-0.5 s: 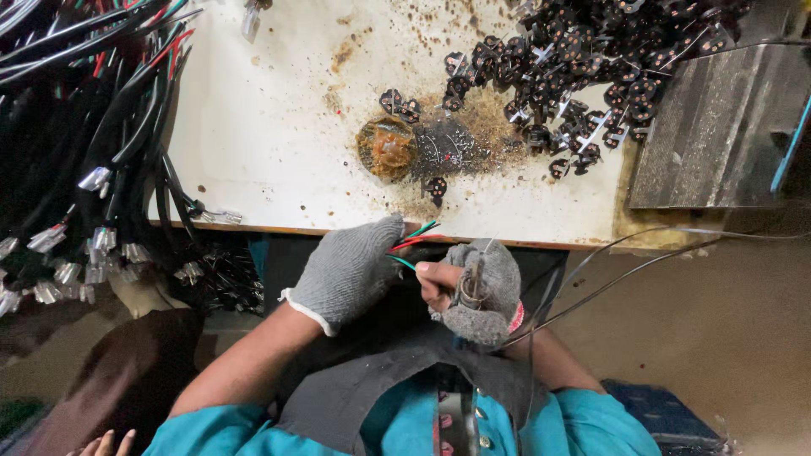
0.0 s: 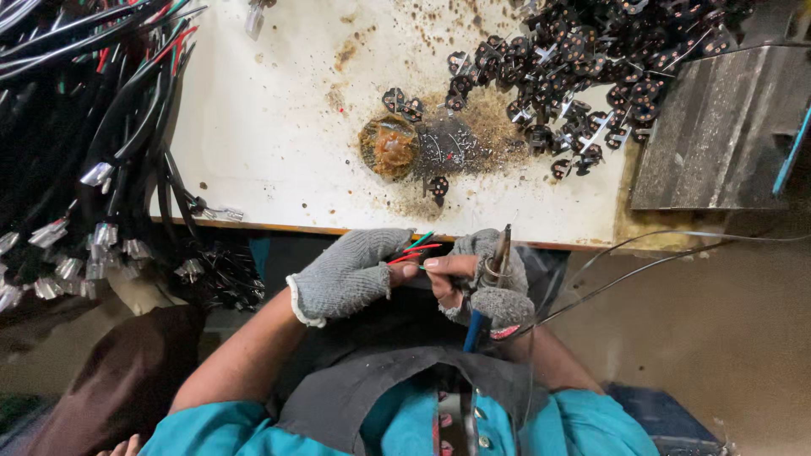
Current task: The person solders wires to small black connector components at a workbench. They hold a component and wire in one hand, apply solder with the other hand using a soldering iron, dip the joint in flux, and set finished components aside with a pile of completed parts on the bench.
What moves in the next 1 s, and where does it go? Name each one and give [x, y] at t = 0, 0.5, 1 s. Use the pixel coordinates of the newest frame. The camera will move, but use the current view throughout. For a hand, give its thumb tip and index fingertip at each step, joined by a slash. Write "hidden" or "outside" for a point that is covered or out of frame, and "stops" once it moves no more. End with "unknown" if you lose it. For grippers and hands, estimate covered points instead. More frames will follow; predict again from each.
bunch of red, green and black wires: [413, 250] [407, 237] [412, 233]
blue-handled soldering iron: [488, 289] [502, 273] [494, 248]
left hand: [412, 273]/[422, 260] [406, 253]/[398, 255] [410, 250]/[402, 234]
right hand: [435, 277]/[436, 264] [439, 270]/[446, 256] [436, 238]/[455, 227]

